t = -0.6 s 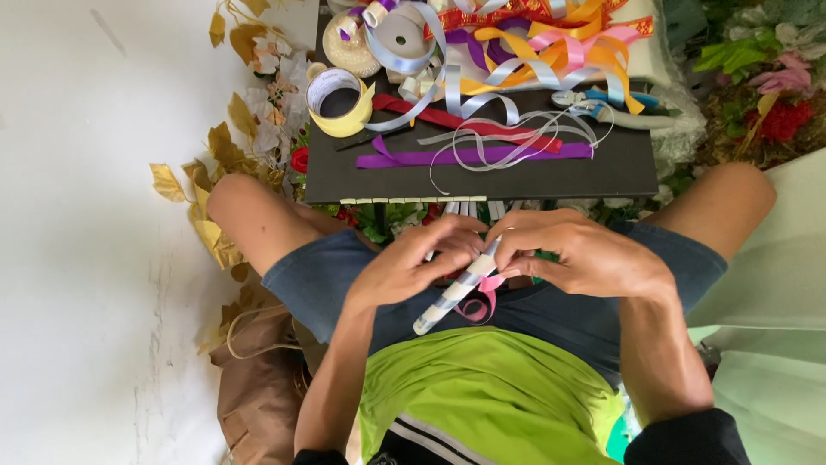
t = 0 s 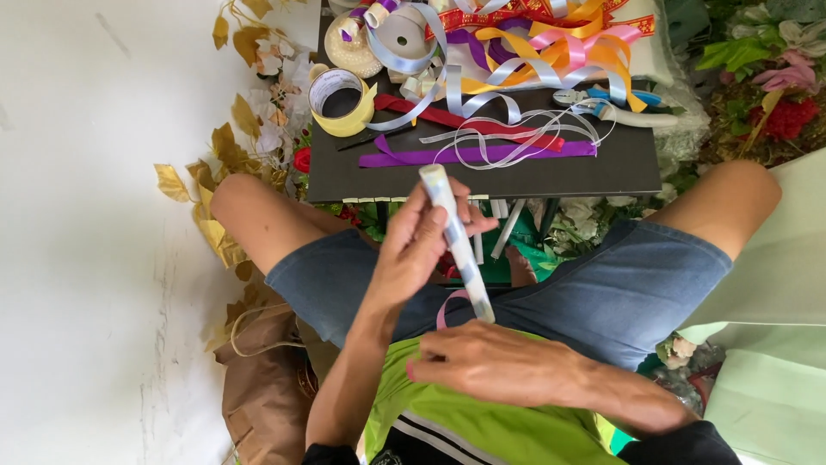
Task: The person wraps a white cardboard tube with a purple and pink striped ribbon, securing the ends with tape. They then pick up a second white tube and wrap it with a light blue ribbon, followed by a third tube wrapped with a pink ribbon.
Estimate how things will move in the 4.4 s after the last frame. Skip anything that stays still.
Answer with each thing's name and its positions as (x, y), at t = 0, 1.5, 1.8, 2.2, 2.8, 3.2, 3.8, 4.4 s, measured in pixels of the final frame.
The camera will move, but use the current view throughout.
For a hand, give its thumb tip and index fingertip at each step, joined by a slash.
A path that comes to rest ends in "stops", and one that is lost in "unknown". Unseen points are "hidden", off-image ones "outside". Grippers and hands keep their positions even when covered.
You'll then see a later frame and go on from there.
white tube with light blue ribbon stripes: (457, 242) (448, 289) (444, 290) (442, 288) (446, 294) stops
pink ribbon: (447, 310) (425, 279) (421, 281) (419, 279) (422, 285) stops
small piece of yellowish tape: (481, 196) (481, 196) (481, 196) (475, 195) (426, 238) (420, 238) (422, 240) hidden
left hand: (444, 210)/(463, 189) (429, 240)/(431, 206) (417, 243)/(419, 212) (416, 244)/(417, 211) (424, 255)/(421, 219) (431, 258)/(427, 220) stops
right hand: (452, 353)/(433, 369) (545, 186)/(537, 199) (487, 198)/(479, 206) (481, 192)/(480, 202) (438, 241)/(435, 243) (432, 243)/(428, 238) (431, 246)/(430, 239) (428, 242)/(431, 232)

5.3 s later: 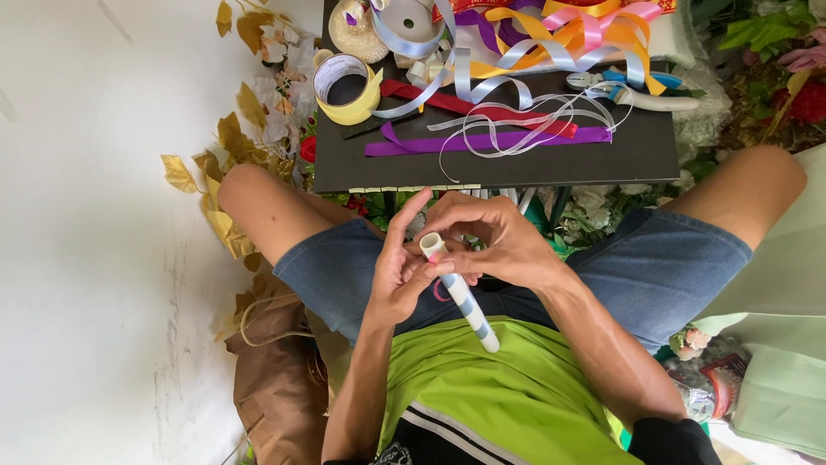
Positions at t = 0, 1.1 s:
white tube with light blue ribbon stripes: (460, 293) (466, 268)
left hand: (443, 265)/(421, 191) (438, 222)/(429, 186)
right hand: (431, 270)/(417, 241) (470, 284)/(459, 281)

